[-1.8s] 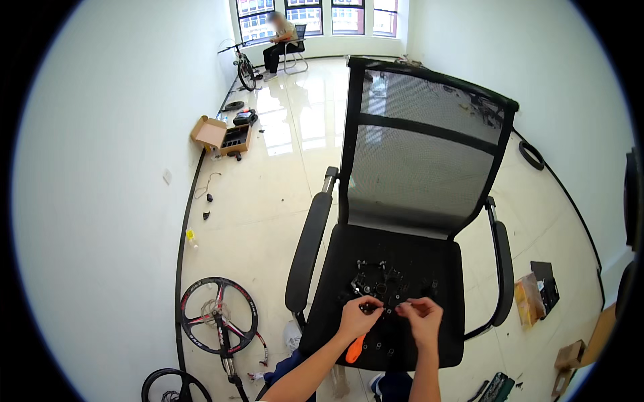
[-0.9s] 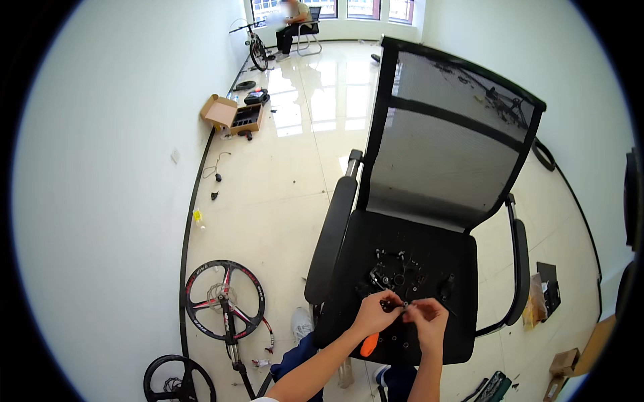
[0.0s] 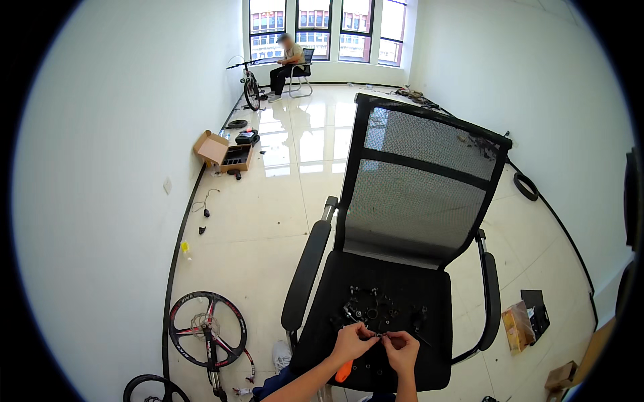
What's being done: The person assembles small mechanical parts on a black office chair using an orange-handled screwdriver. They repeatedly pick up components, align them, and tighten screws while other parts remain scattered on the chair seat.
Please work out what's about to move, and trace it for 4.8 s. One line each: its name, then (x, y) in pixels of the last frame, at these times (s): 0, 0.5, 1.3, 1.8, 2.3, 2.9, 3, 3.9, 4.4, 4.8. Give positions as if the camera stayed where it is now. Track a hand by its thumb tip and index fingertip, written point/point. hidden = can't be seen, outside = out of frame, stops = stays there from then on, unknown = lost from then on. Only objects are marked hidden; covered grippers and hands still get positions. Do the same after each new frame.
left hand: (376, 338)/(368, 337) (375, 337)/(373, 333) (377, 339)/(380, 333) (379, 337)/(383, 333) (379, 333)/(381, 329) (371, 336)/(374, 329) (373, 335)/(376, 328) (376, 327)/(379, 322) (376, 333)/(374, 329) (373, 329)/(373, 324)
right hand: (385, 337)/(388, 335) (384, 337)/(386, 335) (385, 335)/(388, 335) (385, 317)/(389, 315) (367, 313)/(368, 309) (380, 332)/(378, 332) (380, 332)/(380, 327) (349, 269)/(349, 270) (380, 336)/(378, 334) (380, 332)/(375, 331)

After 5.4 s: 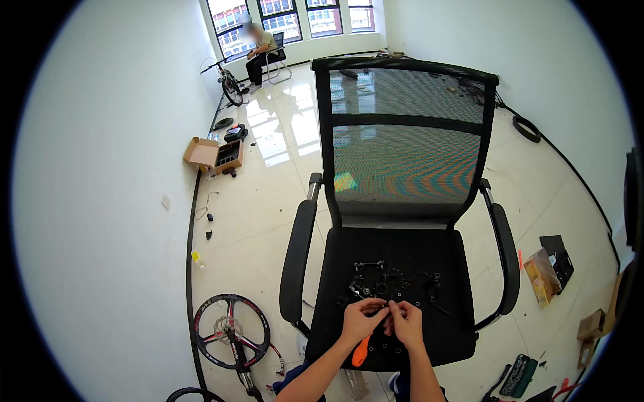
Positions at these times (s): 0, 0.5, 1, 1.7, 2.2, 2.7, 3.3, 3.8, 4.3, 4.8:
right hand: (391, 303)/(388, 312) (391, 303)/(390, 311) (387, 303)/(384, 315) (388, 306)/(385, 302) (395, 302)/(393, 297) (392, 305)/(392, 300) (393, 300)/(390, 307) (397, 297)/(389, 313) (392, 303)/(390, 298) (391, 304)/(389, 303)

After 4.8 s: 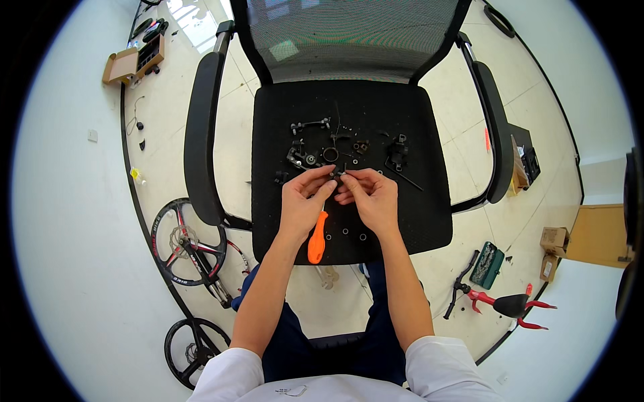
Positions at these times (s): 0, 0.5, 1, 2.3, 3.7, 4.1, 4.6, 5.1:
right hand: (346, 177)/(344, 175) (353, 170)/(348, 168) (354, 172)/(349, 167) (350, 178)/(346, 177) (346, 180)/(349, 184) (343, 179)/(347, 182) (351, 185)/(355, 184) (348, 186)/(344, 182)

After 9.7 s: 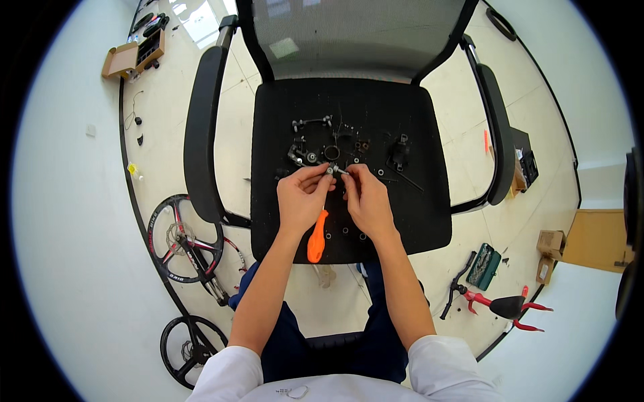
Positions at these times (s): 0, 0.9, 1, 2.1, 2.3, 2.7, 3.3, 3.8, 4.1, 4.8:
small black bicycle part with silver bolt: (334, 172) (338, 180) (340, 182) (338, 176) (344, 179) (335, 181) (333, 181) (331, 183) (277, 179) (291, 182)
black L-shaped hex key: hidden hidden hidden hidden hidden hidden (351, 175) (351, 175) (351, 175) (336, 178)
left hand: (329, 178)/(329, 165) (334, 179)/(334, 173) (334, 181)/(334, 177) (335, 180)/(332, 172) (338, 179)/(334, 171) (336, 185)/(343, 183) (330, 187)/(332, 176) (325, 187)/(325, 172) (282, 158)/(285, 158) (294, 166)/(296, 175)
right hand: (347, 175)/(349, 174) (345, 179)/(345, 178) (346, 183)/(346, 179) (347, 176)/(351, 186) (351, 173)/(350, 187) (346, 176)/(351, 179) (347, 183)/(348, 176) (347, 180)/(347, 174) (368, 174)/(371, 168) (353, 163)/(354, 164)

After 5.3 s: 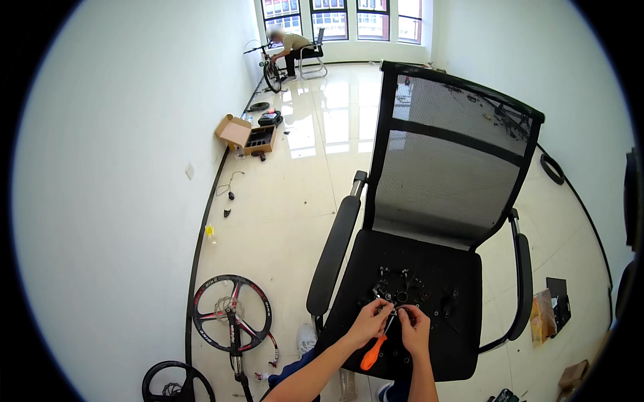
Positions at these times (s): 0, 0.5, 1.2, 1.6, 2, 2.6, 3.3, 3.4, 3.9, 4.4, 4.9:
small black bicycle part with silver bolt: (383, 310) (388, 309) (391, 318) (390, 320) (383, 316) (384, 318) (391, 321) (386, 316) (375, 308) (378, 311) (377, 313)
black L-shaped hex key: (399, 312) (403, 315) (403, 340) (409, 341) (407, 334) (407, 319) (420, 320) (415, 320) (405, 322) (411, 323) (409, 314)
left hand: (391, 305)/(391, 310) (396, 308)/(395, 310) (395, 319)/(395, 313) (396, 322)/(396, 318) (394, 315)/(390, 314) (394, 318)/(391, 320) (403, 325)/(400, 329) (397, 317)/(396, 321) (384, 302)/(384, 308) (381, 297)/(384, 310) (378, 303)/(377, 311)
right hand: (400, 311)/(398, 310) (399, 316)/(398, 319) (403, 317)/(405, 327) (407, 322)/(402, 332) (408, 323)/(397, 326) (406, 320)/(402, 317) (427, 314)/(433, 298) (421, 316)/(424, 305) (404, 322)/(406, 318) (402, 318)/(405, 320) (409, 318)/(403, 326)

